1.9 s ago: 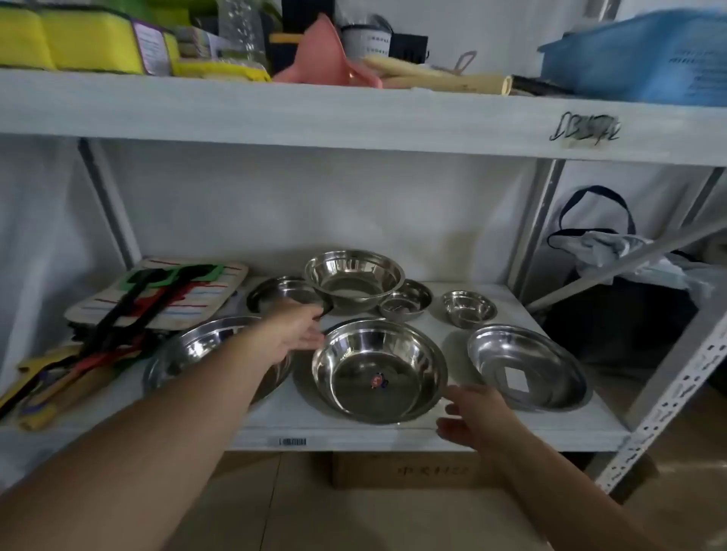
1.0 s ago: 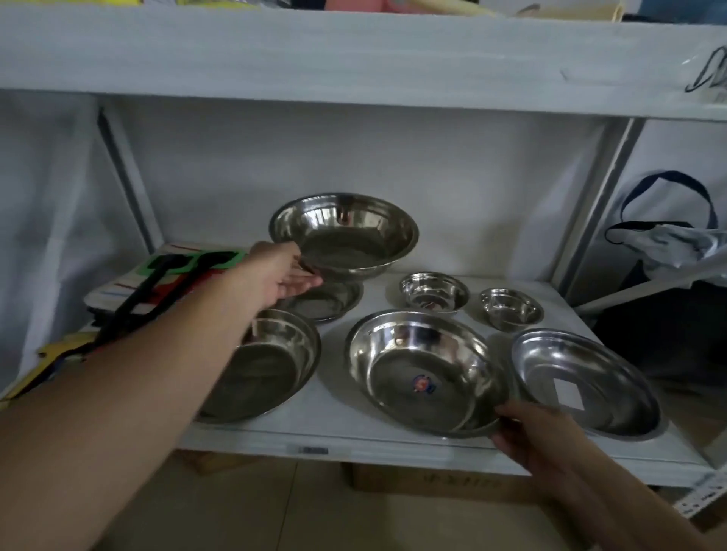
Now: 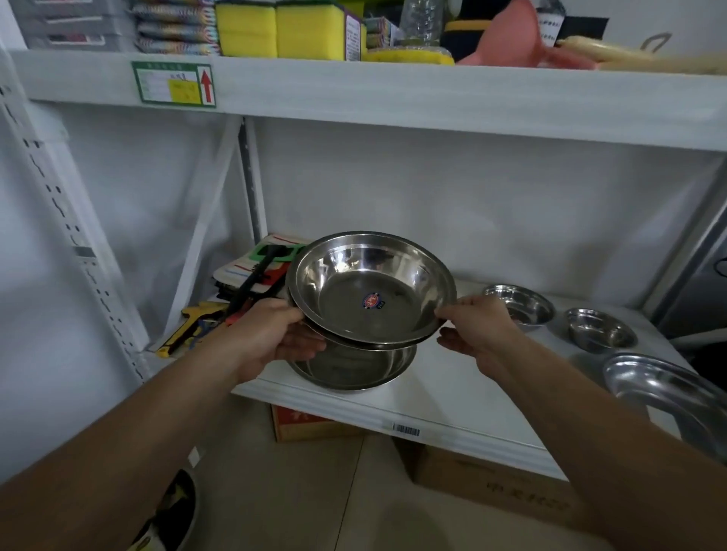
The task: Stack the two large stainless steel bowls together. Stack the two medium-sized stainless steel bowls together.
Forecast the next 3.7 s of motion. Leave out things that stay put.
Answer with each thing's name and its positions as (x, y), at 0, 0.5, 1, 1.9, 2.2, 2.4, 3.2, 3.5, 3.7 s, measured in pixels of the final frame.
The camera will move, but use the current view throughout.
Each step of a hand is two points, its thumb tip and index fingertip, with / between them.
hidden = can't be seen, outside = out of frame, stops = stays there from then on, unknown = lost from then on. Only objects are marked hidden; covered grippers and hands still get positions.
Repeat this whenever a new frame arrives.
large steel bowl: (366, 304) (352, 327) hidden hidden hidden hidden hidden hidden hidden
large steel bowl with red and blue sticker: (371, 289) (354, 315) (350, 342) (344, 340) stops
medium steel bowl: (406, 289) (406, 289) (406, 289) (406, 289) (406, 289) (411, 290) (626, 347) (581, 362) (544, 373)
medium steel bowl with white label: (670, 400) (670, 400) (670, 400) (670, 400) (670, 400) (695, 413) (590, 372) (561, 381) (527, 389)
left hand: (314, 309)/(325, 321) (298, 321)/(306, 338) (295, 356)/(285, 371) (463, 304)/(462, 315) (438, 312)/(430, 324) (436, 307)/(437, 321) (538, 340)/(548, 352) (506, 358)/(508, 362) (473, 383)/(472, 373)
right hand: (435, 314)/(441, 313) (406, 334)/(427, 316) (404, 360)/(409, 362) (576, 379)/(569, 380) (647, 417)/(638, 433) (673, 439)/(662, 443) (649, 413)/(633, 415) (631, 412)/(632, 412) (596, 411)/(593, 411)

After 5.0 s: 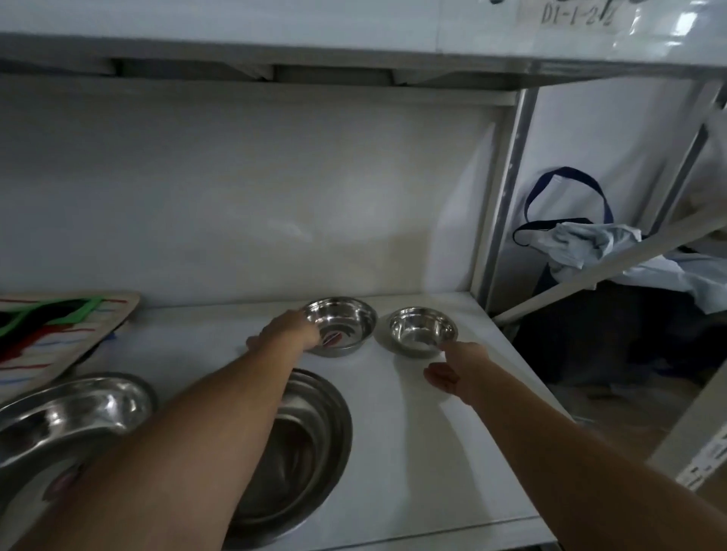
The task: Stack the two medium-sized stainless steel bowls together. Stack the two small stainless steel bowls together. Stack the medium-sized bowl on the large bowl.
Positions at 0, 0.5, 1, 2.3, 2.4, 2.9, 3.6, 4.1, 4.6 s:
medium steel bowl: (284, 454) (284, 454) (284, 454) (284, 454) (284, 454) (256, 451) outside outside outside
small steel bowl with red sticker: (338, 324) (349, 311) (436, 404) (440, 433) stops
smallest steel bowl: (423, 331) (446, 326) (552, 397) (545, 408) stops
left hand: (316, 333)/(302, 337) (323, 316)/(318, 322) (395, 423)/(398, 415) outside outside (190, 498)/(197, 486) outside outside outside
right hand: (432, 348)/(437, 353) (454, 342)/(456, 343) (595, 437)/(593, 435) outside outside (332, 475)/(336, 471) (103, 408)/(119, 413) (94, 468)/(110, 457) (116, 462)/(132, 461)

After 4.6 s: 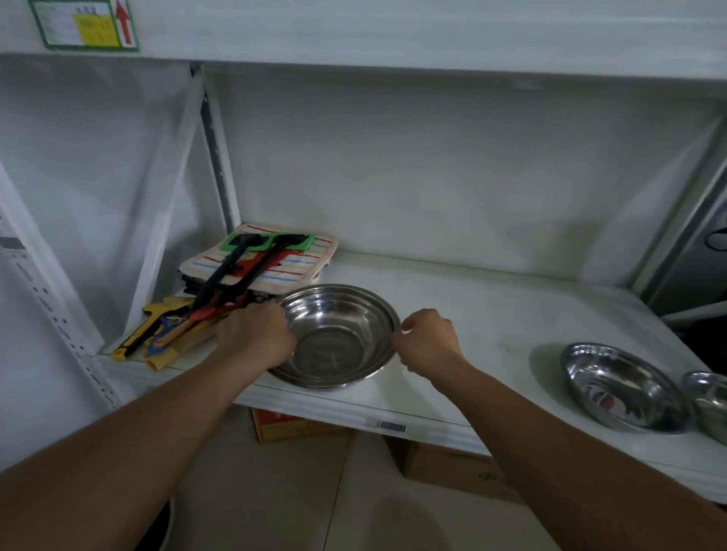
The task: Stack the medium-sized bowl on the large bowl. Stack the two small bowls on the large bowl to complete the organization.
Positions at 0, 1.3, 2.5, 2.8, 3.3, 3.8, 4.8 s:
large steel bowl with red and blue sticker: (332, 341) (324, 340) (477, 355) (477, 355) (477, 355) (477, 355) (468, 354)
medium steel bowl: (332, 333) (327, 337) (480, 352) (480, 352) (480, 352) (480, 352) (468, 351)
small steel bowl with red sticker: (625, 387) (625, 387) (625, 387) (625, 386) (570, 297) (466, 349) (463, 353)
smallest steel bowl: (710, 402) (710, 402) (710, 402) (713, 406) (716, 350) (550, 293) (450, 350)
left hand: (290, 331)/(277, 336) (269, 333)/(265, 331) (619, 420)/(632, 442) (610, 403)/(611, 417) (534, 319)/(538, 322) (424, 357)/(426, 361) (426, 332)/(389, 321)
right hand: (396, 335)/(400, 340) (382, 348)/(388, 345) outside/(725, 427) outside outside (608, 335)/(598, 338) (519, 341)/(539, 342)

